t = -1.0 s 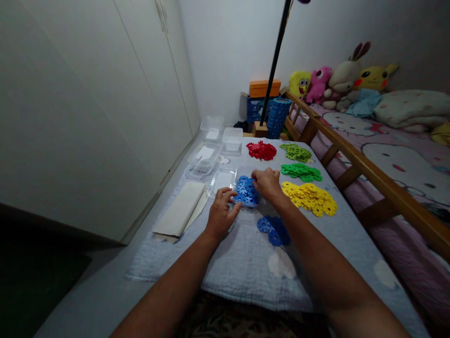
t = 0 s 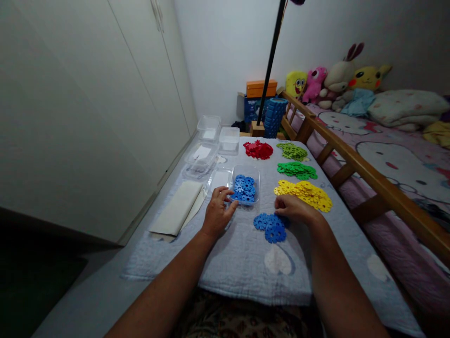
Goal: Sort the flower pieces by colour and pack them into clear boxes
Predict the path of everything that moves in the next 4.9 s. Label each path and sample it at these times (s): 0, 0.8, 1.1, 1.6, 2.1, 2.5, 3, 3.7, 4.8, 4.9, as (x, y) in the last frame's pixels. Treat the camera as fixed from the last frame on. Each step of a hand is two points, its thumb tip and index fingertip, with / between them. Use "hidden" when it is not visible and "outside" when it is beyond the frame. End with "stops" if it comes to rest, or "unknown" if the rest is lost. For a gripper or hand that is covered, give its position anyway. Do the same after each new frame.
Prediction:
blue flower piece: (278, 215) (270, 196) (254, 194) hidden hidden hidden hidden hidden hidden hidden
blue flower piece: (259, 223) (259, 223) (259, 223) (259, 223) (259, 223) (255, 221) (261, 213) (248, 180) hidden hidden
right hand: (280, 213)/(278, 212) (270, 193)/(274, 193) (257, 191)/(257, 192) (260, 190)/(257, 190) (270, 216)/(269, 213) (259, 219)/(260, 214) (260, 213)/(260, 209) (253, 179)/(248, 177) (268, 211)/(268, 210) (266, 218)/(264, 213)

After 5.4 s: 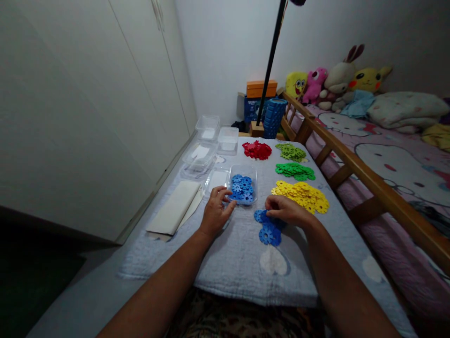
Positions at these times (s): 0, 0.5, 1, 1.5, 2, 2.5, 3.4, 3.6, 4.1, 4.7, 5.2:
blue flower piece: (267, 215) (248, 180) hidden hidden hidden hidden hidden hidden hidden hidden hidden
blue flower piece: (259, 216) (259, 216) (259, 216) (260, 215) (267, 196) (236, 180) hidden hidden hidden hidden hidden
blue flower piece: hidden hidden hidden hidden hidden hidden (268, 224) (268, 224) (267, 223) (272, 218) (271, 215)
right hand: (267, 214)/(270, 212) (250, 175)/(247, 175) (257, 173)/(254, 173) (262, 219)/(262, 213) (269, 196)/(270, 196) (243, 179)/(239, 179) (270, 217)/(267, 210) (269, 221)/(266, 216) (268, 224)/(266, 217) (268, 215)/(269, 211) (271, 211)/(272, 212)

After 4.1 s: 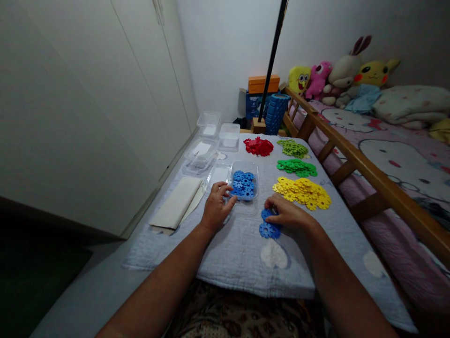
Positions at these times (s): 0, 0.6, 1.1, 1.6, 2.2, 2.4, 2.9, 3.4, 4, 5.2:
blue flower piece: (269, 218) (273, 213) (272, 210) (238, 177) hidden hidden hidden hidden hidden hidden
blue flower piece: hidden (267, 213) (267, 213) (267, 213) (267, 213) (267, 211) (271, 202) (247, 178) hidden hidden
right hand: (269, 219)/(267, 212) (269, 210)/(271, 207) (272, 207)/(273, 208) (245, 182)/(242, 181) (269, 197)/(267, 193) (271, 214)/(268, 207) (274, 202)/(276, 201) (253, 177)/(248, 177) (280, 214)/(277, 208) (251, 169)/(248, 166)

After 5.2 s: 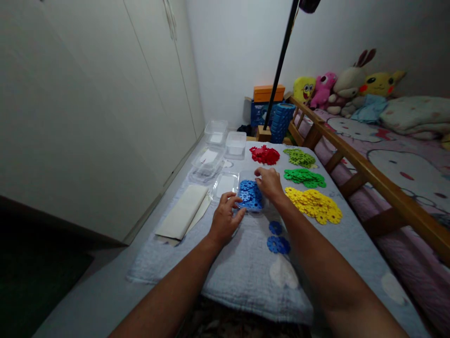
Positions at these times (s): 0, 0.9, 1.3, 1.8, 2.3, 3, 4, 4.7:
blue flower piece: (275, 227) (277, 225) (252, 190) (249, 188) hidden hidden hidden hidden
blue flower piece: (273, 244) (273, 244) (273, 244) (273, 244) (274, 243) (271, 204) hidden hidden
blue flower piece: (283, 246) (283, 246) (283, 246) (283, 246) (283, 246) (283, 246) (284, 239) (266, 201)
right hand: (258, 178)/(254, 175) (278, 222)/(280, 219) (257, 189)/(255, 188) (252, 185)/(250, 183) (277, 241)/(276, 231) (270, 202)/(271, 202) (280, 232)/(280, 225) (266, 198)/(264, 198)

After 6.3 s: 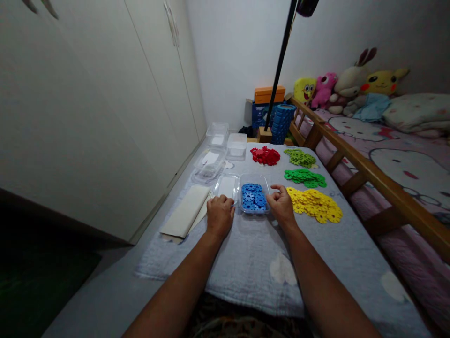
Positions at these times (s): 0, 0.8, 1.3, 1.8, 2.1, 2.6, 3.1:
clear lid with white label: (226, 189) (229, 182) (249, 171) (256, 175) (256, 180) stops
left hand: (233, 208)/(234, 205) (234, 197)/(235, 199) (242, 196)/(241, 199) (242, 192)/(239, 193) (245, 195)/(240, 199) (251, 203)/(245, 208) (246, 197)/(236, 186)
right hand: (267, 195)/(270, 188) (271, 193)/(271, 191) (267, 191)/(266, 188) (266, 190)/(272, 180) (268, 191)/(274, 180) (261, 193)/(273, 178) (271, 189)/(275, 175)

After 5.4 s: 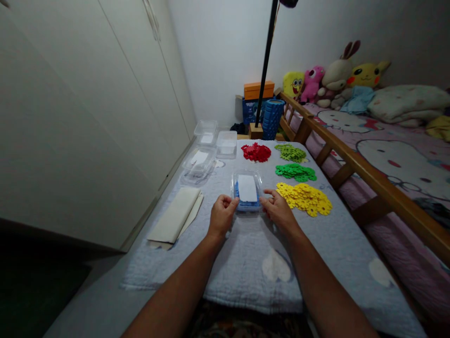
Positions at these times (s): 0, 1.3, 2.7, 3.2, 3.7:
clear plastic box: (247, 195) (247, 194) (246, 195) (249, 199) (247, 206)
clear lid with white label: (247, 189) (247, 188) (246, 189) (249, 192) (249, 198)
right hand: (258, 197)/(261, 193) (259, 197)/(259, 191) (259, 198)/(258, 192) (264, 195)/(261, 192) (244, 215)/(256, 187)

